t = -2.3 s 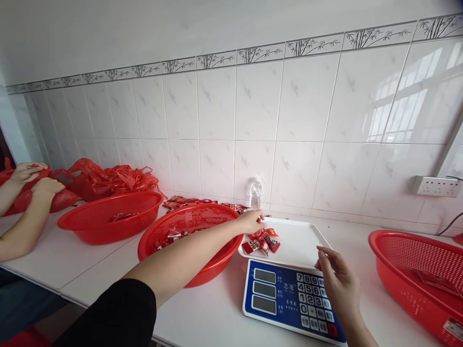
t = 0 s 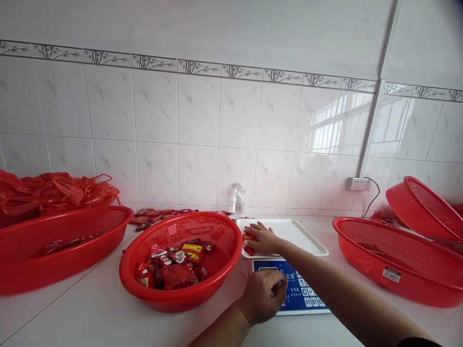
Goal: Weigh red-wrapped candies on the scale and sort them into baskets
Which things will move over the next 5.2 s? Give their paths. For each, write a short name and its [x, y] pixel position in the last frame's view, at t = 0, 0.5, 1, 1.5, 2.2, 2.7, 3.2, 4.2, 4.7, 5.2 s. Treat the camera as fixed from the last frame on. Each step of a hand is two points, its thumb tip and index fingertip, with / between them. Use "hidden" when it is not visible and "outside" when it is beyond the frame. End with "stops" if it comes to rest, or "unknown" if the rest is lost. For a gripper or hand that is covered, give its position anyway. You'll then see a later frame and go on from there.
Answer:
handful of red-wrapped candies: [250, 242] [265, 239] [262, 240] [268, 241] [265, 239] [260, 239] [254, 234] [318, 205] hidden hidden
right hand: [244, 244]/[243, 232] [261, 231]/[257, 225] [256, 244]/[249, 233] [273, 232]/[272, 223] [283, 237]/[277, 226] [257, 232]/[259, 219] [248, 238]/[252, 230] [315, 206]/[317, 200] [363, 229]/[368, 224] [261, 246]/[256, 228]

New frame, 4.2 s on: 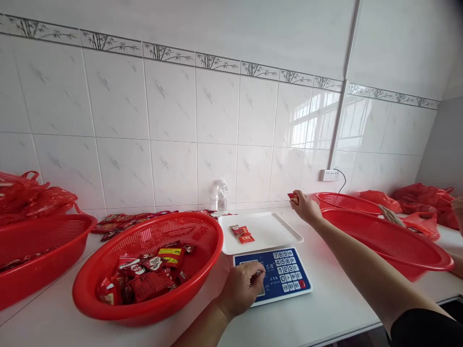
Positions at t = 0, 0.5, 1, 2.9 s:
right hand: [292, 200]/[293, 194] [332, 217]/[336, 213] [241, 244]/[237, 227] [316, 221]/[315, 219]

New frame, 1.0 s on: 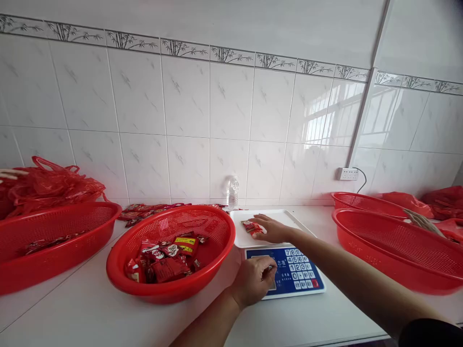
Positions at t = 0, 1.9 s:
right hand: [252, 238]/[248, 221] [332, 220]/[330, 218]

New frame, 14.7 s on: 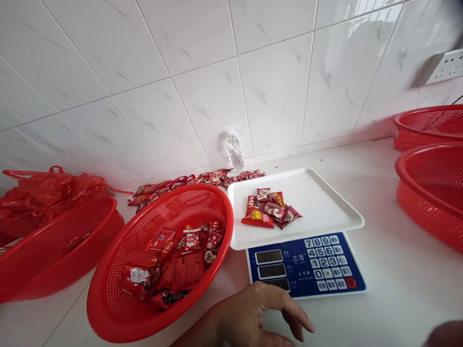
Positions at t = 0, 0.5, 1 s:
left hand: outside/[313, 332] [296, 340]/[306, 314] [283, 314]/[284, 291]

